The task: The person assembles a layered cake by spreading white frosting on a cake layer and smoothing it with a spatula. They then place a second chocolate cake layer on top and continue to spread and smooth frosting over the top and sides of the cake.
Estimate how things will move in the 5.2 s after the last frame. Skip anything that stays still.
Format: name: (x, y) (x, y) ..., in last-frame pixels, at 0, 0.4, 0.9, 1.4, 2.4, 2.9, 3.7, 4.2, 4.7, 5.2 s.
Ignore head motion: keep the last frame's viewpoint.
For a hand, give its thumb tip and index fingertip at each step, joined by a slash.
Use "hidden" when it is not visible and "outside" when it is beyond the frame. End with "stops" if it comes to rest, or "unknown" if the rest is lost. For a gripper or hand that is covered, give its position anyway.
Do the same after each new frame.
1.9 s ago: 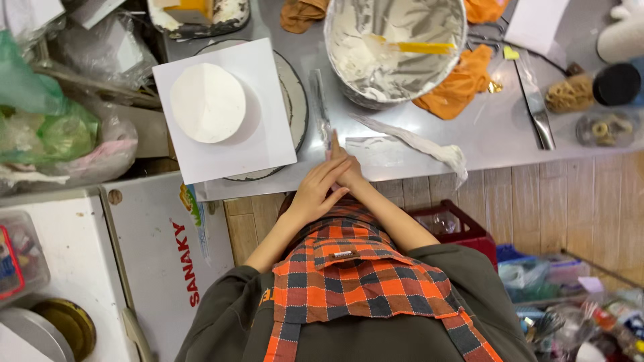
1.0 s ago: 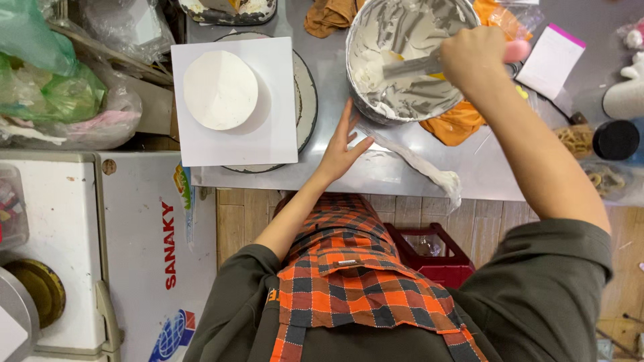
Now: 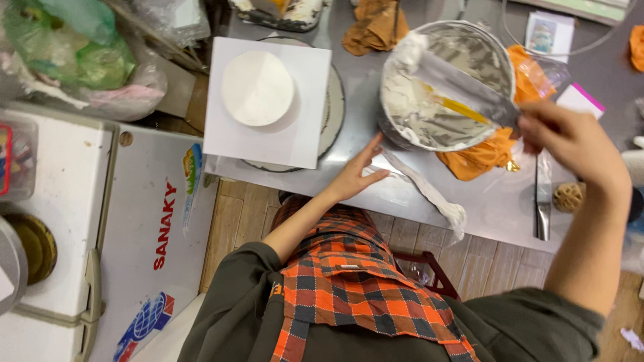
metal icing spatula with pink handle: (488, 99) (341, 116) (396, 129) (482, 125) (478, 113) (367, 119) (333, 148) (353, 111) (327, 131) (325, 139)
metal mixing bowl of frosting: (448, 86) (458, 101) (458, 101) (458, 101) (459, 101) (452, 90) stops
left hand: (388, 173)/(378, 133) (356, 213)/(363, 186) (318, 223)/(333, 204) (382, 175)/(378, 131) (395, 168)/(381, 119) (370, 200)/(380, 172) (296, 204)/(306, 185) (270, 175)/(272, 167) stops
right hand: (521, 123)/(514, 115) (368, 145)/(355, 124) (418, 159)/(403, 132) (496, 128)/(490, 125) (491, 110)/(485, 103) (389, 151)/(376, 127) (356, 168)/(351, 148) (368, 137)/(362, 124) (339, 159)/(338, 144) (336, 155)/(336, 141)

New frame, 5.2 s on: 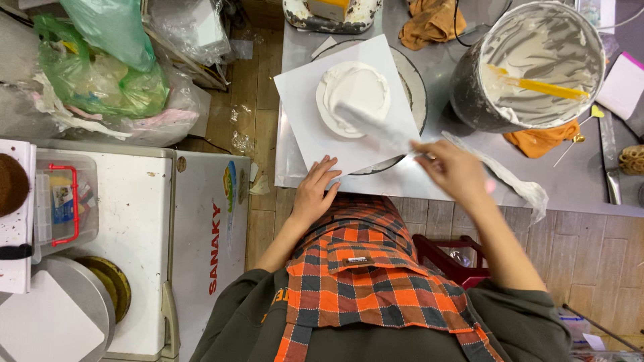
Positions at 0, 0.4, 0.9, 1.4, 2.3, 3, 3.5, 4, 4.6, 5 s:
metal icing spatula with pink handle: (402, 143) (392, 123) (562, 80) (560, 93) (555, 117) (415, 134) (496, 125) (538, 104) (588, 78) (446, 131)
round white cake layer: (353, 99) (354, 99) (362, 98) (377, 94) stops
square white cake board: (348, 109) (348, 110) (357, 108) (367, 107) stops
round cake turntable: (360, 107) (362, 109) (369, 109) (379, 109) stops
left hand: (337, 182)/(339, 174) (338, 182)/(339, 174) (337, 180)/(338, 171) (400, 192)/(406, 185) (396, 203)/(402, 197) (356, 217)/(361, 210) (382, 222)/(386, 215) (404, 226)/(409, 220) (401, 210)/(404, 202) (410, 204)/(411, 183)
right hand: (417, 159)/(415, 144) (413, 145)/(410, 128) (557, 116)/(570, 91) (571, 24)/(578, 25) (570, 156)/(557, 124) (444, 149)/(436, 134) (509, 162)/(511, 139) (623, 84)/(626, 79) (606, 104)/(590, 88) (460, 154)/(451, 138)

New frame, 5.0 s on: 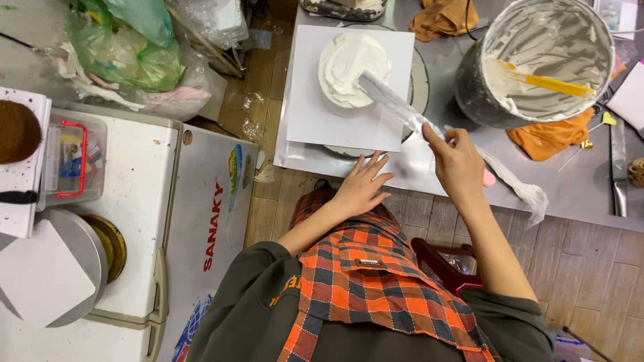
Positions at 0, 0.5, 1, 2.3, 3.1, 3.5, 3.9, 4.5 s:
metal icing spatula with pink handle: (415, 121) (485, 140) (412, 166) (387, 190) hidden hidden hidden hidden
long knife with black handle: (14, 197) (14, 197) hidden hidden outside (31, 186) (84, 198) (31, 188)
round chocolate cake layer: (16, 132) (16, 132) (16, 132) (16, 132) (16, 132) (16, 132) (16, 132) outside
left hand: (386, 196)/(389, 176) (365, 188)/(363, 168) (358, 195)/(357, 173) (289, 213)/(278, 189) (116, 282)/(103, 268) (4, 261)/outside outside (35, 183)/(5, 170)
right hand: (433, 148)/(424, 131) (481, 168)/(476, 162) (403, 181)/(421, 163) (307, 222)/(302, 213) (64, 209)/(47, 184) (113, 192)/(109, 175) (152, 208)/(151, 195) (106, 200)/(106, 185)

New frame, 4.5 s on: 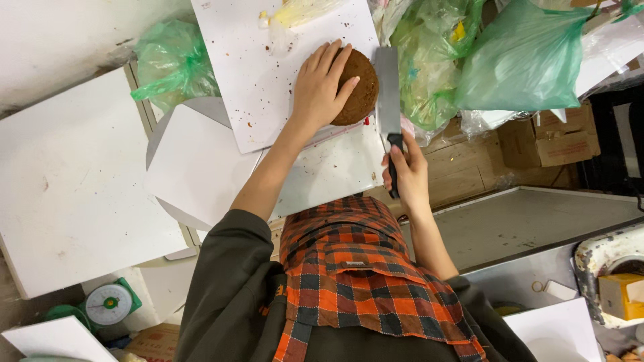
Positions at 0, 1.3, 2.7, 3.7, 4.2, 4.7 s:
long knife with black handle: (390, 116) (360, 135) (340, 119) (288, 130) (302, 142) (463, 178)
round chocolate cake layer: (344, 86) (353, 76) (356, 70) (299, 83) (289, 95) (365, 135)
left hand: (355, 78)/(346, 46) (329, 53)/(325, 28) (279, 76)/(300, 31) (328, 87)/(302, 34) (295, 84)/(289, 57) (359, 150)/(346, 114)
right hand: (393, 147)/(397, 125) (369, 156)/(374, 131) (351, 139)/(361, 139) (305, 146)/(312, 144) (310, 150)/(315, 132) (389, 167)/(409, 129)

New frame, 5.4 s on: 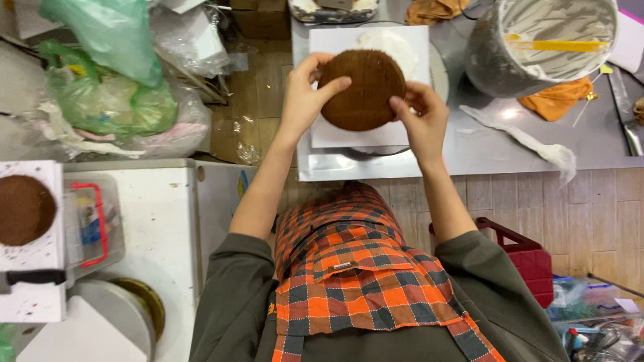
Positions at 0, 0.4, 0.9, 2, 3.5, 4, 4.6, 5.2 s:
metal icing spatula with pink handle: (446, 153) (446, 153) (446, 153) (445, 137) (458, 146) stops
yellow rubber spatula: (553, 45) (553, 45) (553, 45) (553, 45) (518, 68) (535, 58) (424, 77) (428, 69)
metal mixing bowl of frosting: (545, 42) (545, 42) (545, 42) (545, 42) (561, 44) (577, 40) (587, 27) (587, 27)
round chocolate cake layer: (360, 89) (397, 53) (408, 57) (413, 64) stops
left hand: (347, 81)/(339, 66) (383, 45)/(369, 27) (424, 88)/(427, 32) (397, 34)/outside (503, 120)/(487, 60) (507, 123)/(490, 62) (456, 171)/(460, 132) (443, 181)/(450, 150)
right hand: (393, 101)/(399, 85) (422, 56)/(428, 43) (458, 83)/(463, 72) (435, 147)/(452, 125) (545, 65)/(545, 65) (566, 53)/(562, 58) (470, 92)/(462, 80) (480, 87)/(462, 64)

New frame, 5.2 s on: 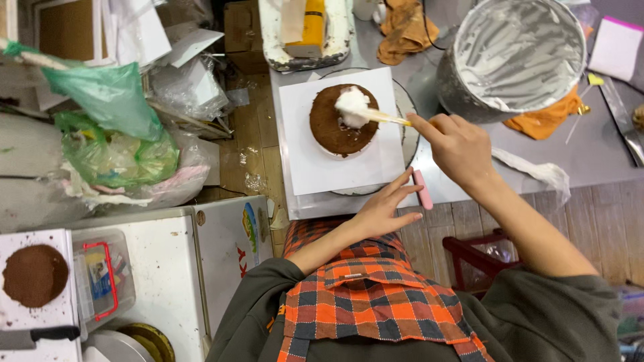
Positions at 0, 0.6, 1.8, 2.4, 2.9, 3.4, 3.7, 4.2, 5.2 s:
yellow rubber spatula: (384, 117) (462, 91) (457, 122) (394, 103) (416, 98) (435, 108) (545, 59) (638, 166) outside
square white cake board: (342, 132) (342, 132) (342, 132) (350, 143) (355, 139) stops
round cake turntable: (354, 132) (354, 132) (354, 132) (364, 141) (371, 136) stops
metal mixing bowl of frosting: (515, 58) (515, 58) (515, 58) (515, 58) (515, 58) (515, 58) (515, 58) (515, 58) (543, 81)
left hand: (419, 217)/(422, 186) (430, 213)/(435, 188) (420, 214)/(420, 204) (405, 213)/(403, 205) (397, 209)/(398, 206) (396, 207)/(396, 205) (393, 204)/(394, 204) (399, 202)/(398, 200) (486, 141)/(464, 87)
right hand: (433, 130)/(410, 113) (484, 119)/(469, 93) (469, 141)/(470, 141) (408, 119)/(410, 124) (452, 110)/(446, 105) (472, 114)/(463, 100) (544, 118)/(546, 84) (605, 213)/(608, 183) (637, 108)/outside

